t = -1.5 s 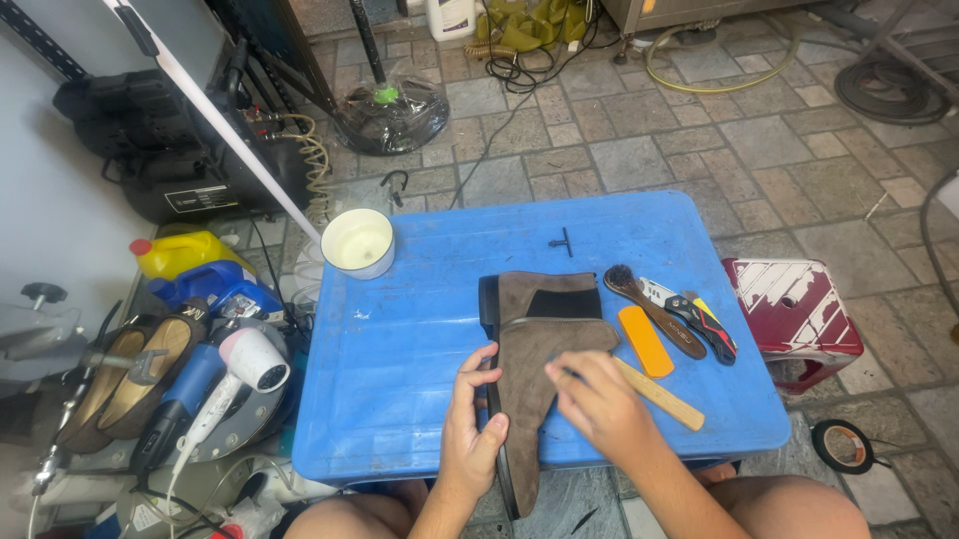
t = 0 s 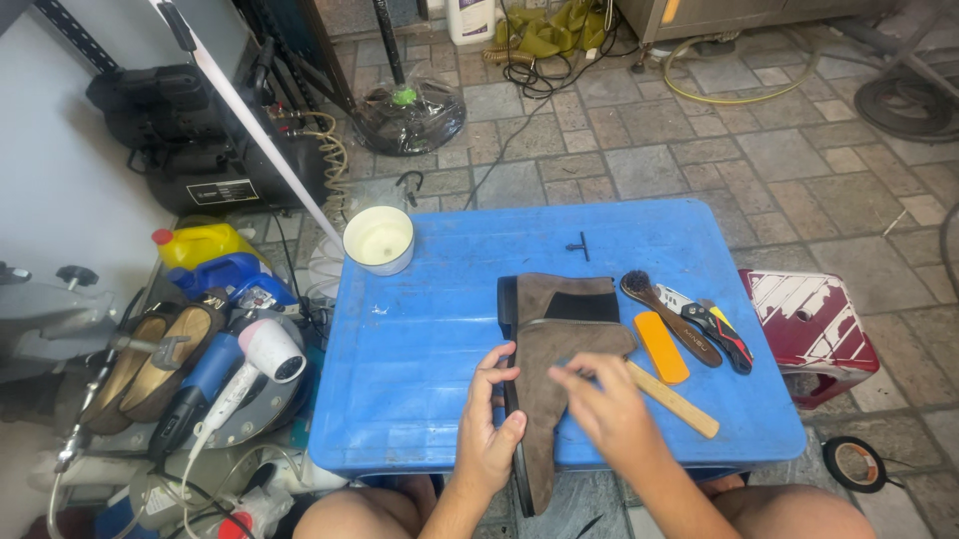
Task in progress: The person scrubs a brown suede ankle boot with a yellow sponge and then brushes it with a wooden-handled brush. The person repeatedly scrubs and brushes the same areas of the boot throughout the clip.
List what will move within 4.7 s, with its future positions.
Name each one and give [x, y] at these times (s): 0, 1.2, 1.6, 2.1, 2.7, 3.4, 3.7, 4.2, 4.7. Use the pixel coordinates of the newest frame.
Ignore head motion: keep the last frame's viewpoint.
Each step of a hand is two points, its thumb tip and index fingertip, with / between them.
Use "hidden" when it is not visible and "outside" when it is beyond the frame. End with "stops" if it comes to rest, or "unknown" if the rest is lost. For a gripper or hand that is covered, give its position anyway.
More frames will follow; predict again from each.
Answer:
small grey abrasive pad: [565, 364] [593, 355] [592, 360] [579, 374] [590, 380] [566, 388] [598, 368] [608, 358] [618, 348]
right hand: [568, 406]/[555, 377] [591, 391]/[582, 361] [590, 395]/[580, 367] [583, 408]/[573, 374] [595, 403]/[599, 379] [566, 391]/[577, 388] [603, 377]/[607, 367] [558, 419]/[552, 391] [622, 368]/[611, 345]

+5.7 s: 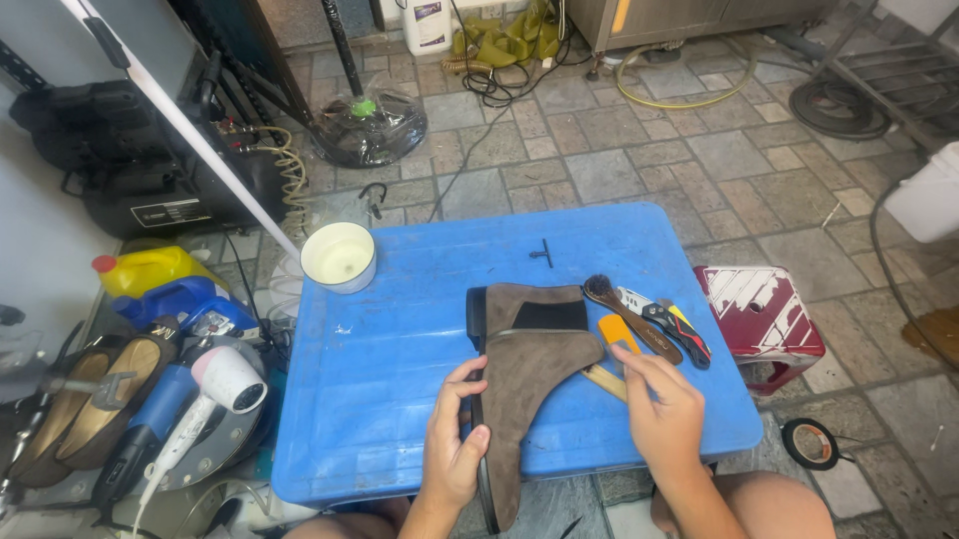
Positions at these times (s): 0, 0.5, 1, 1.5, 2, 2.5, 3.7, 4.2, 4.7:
brown suede ankle boot: [518, 371] [504, 377] [501, 378] [499, 375] [506, 373] [520, 380] [516, 371] stops
small grey abrasive pad: [620, 347] [607, 384] [609, 390] [622, 383] [637, 351] [628, 378] [523, 395] [544, 376] [548, 349]
light wooden-handled brush: [608, 382] [606, 384] [604, 385] [616, 366] [607, 364] [631, 396] [645, 404] stops
orange-yellow sponge: [617, 335] [617, 335] [617, 335] [617, 335] [618, 347] [577, 391] [577, 391] hidden hidden
left hand: [484, 425]/[484, 386] [447, 431]/[458, 392] [443, 435]/[453, 394] [442, 434]/[452, 391] [455, 431]/[460, 394] [479, 433]/[481, 395] [481, 430]/[488, 383] stops
right hand: [633, 368]/[622, 349] [616, 398]/[605, 384] [603, 403]/[602, 379] [613, 386]/[615, 367] [613, 370]/[632, 345] [606, 394]/[622, 368] [536, 423]/[521, 399] [546, 405]/[533, 384] [550, 394]/[537, 370]

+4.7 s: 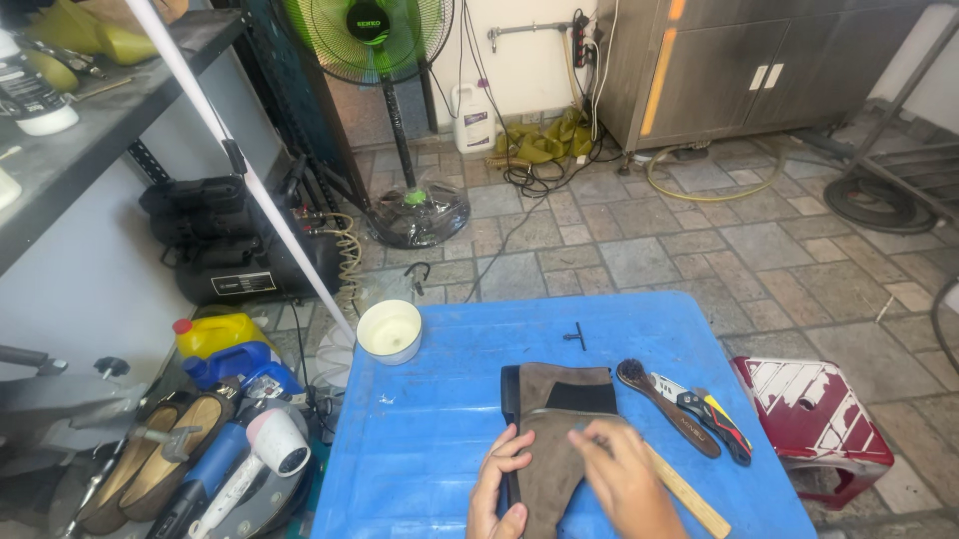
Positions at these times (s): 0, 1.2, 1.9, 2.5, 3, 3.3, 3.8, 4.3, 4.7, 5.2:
small grey abrasive pad: [580, 430] [577, 441] [554, 484] [571, 484] [564, 493] [558, 476] [555, 462] [546, 480] [562, 457] [562, 500]
left hand: [519, 504]/[524, 460] [518, 503]/[524, 461] [521, 510]/[525, 465] outside/[516, 474] [555, 529]/[521, 471] [552, 526]/[522, 474] [550, 528]/[521, 476] [549, 530]/[525, 476] [550, 528]/[526, 476] outside/[506, 483]
right hand: [582, 476]/[569, 450] [575, 469]/[567, 448] [578, 503]/[558, 482] [583, 501]/[573, 479] [576, 521]/[565, 497] [572, 523]/[555, 490] [572, 513]/[552, 486] [567, 517]/[548, 494] [574, 494]/[559, 470] [580, 502]/[571, 486]

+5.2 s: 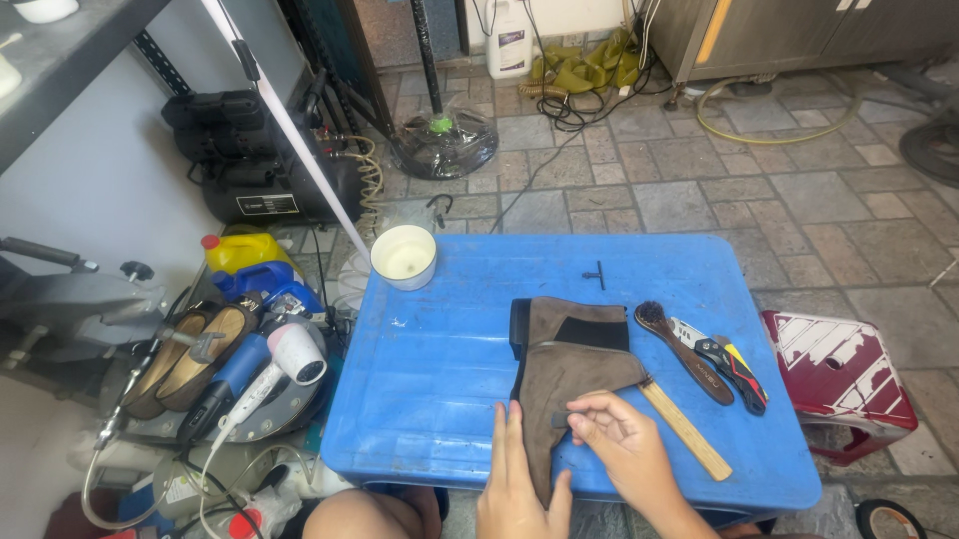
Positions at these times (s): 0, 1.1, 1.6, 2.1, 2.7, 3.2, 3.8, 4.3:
left hand: [564, 475]/[507, 399] [549, 450]/[490, 401] stops
right hand: [579, 422]/[572, 407] [569, 447]/[566, 430] [547, 464]/[535, 438] [558, 435]/[552, 416] [556, 433]/[553, 415] [554, 440]/[555, 432] [540, 428]/[551, 432] [547, 416]/[580, 439]

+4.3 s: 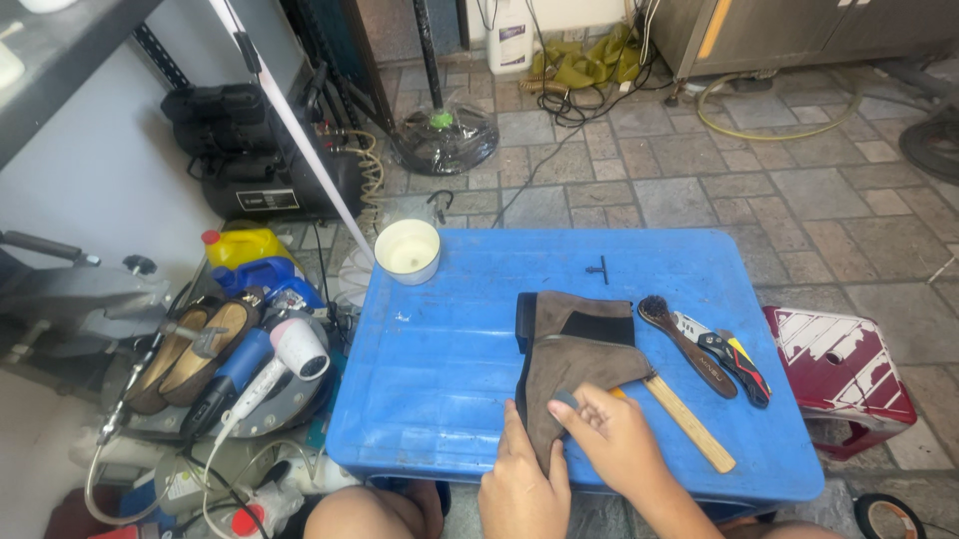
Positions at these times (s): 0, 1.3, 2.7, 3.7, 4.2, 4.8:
right hand: [553, 409]/[586, 433] [565, 403]/[590, 431] [572, 437]/[558, 417] [577, 411]/[560, 388] [595, 383]/[584, 359] [621, 374]/[616, 352]

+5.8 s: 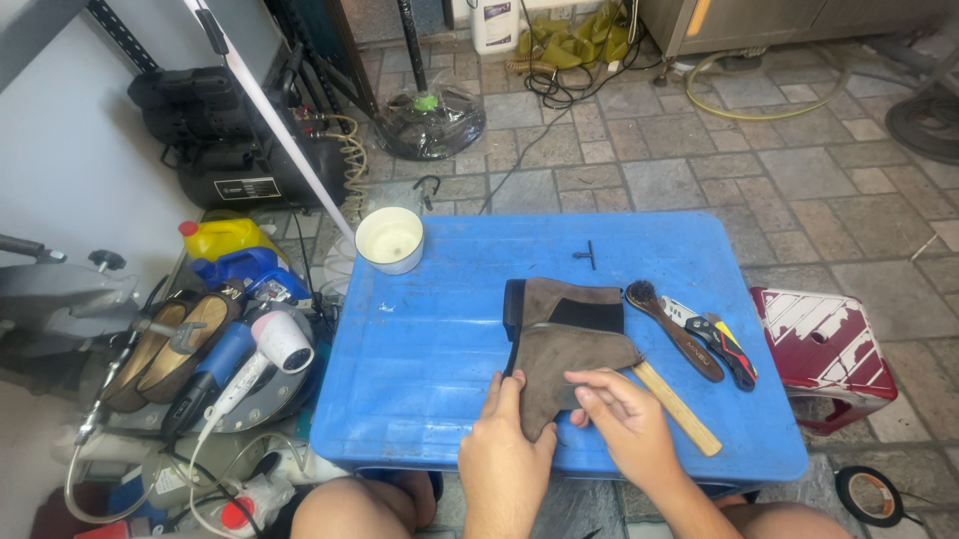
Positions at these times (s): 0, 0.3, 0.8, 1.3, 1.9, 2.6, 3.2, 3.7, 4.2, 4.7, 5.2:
right hand: [581, 401]/[569, 378] [562, 407]/[560, 392] [554, 406]/[553, 398] [548, 406]/[550, 397] stops

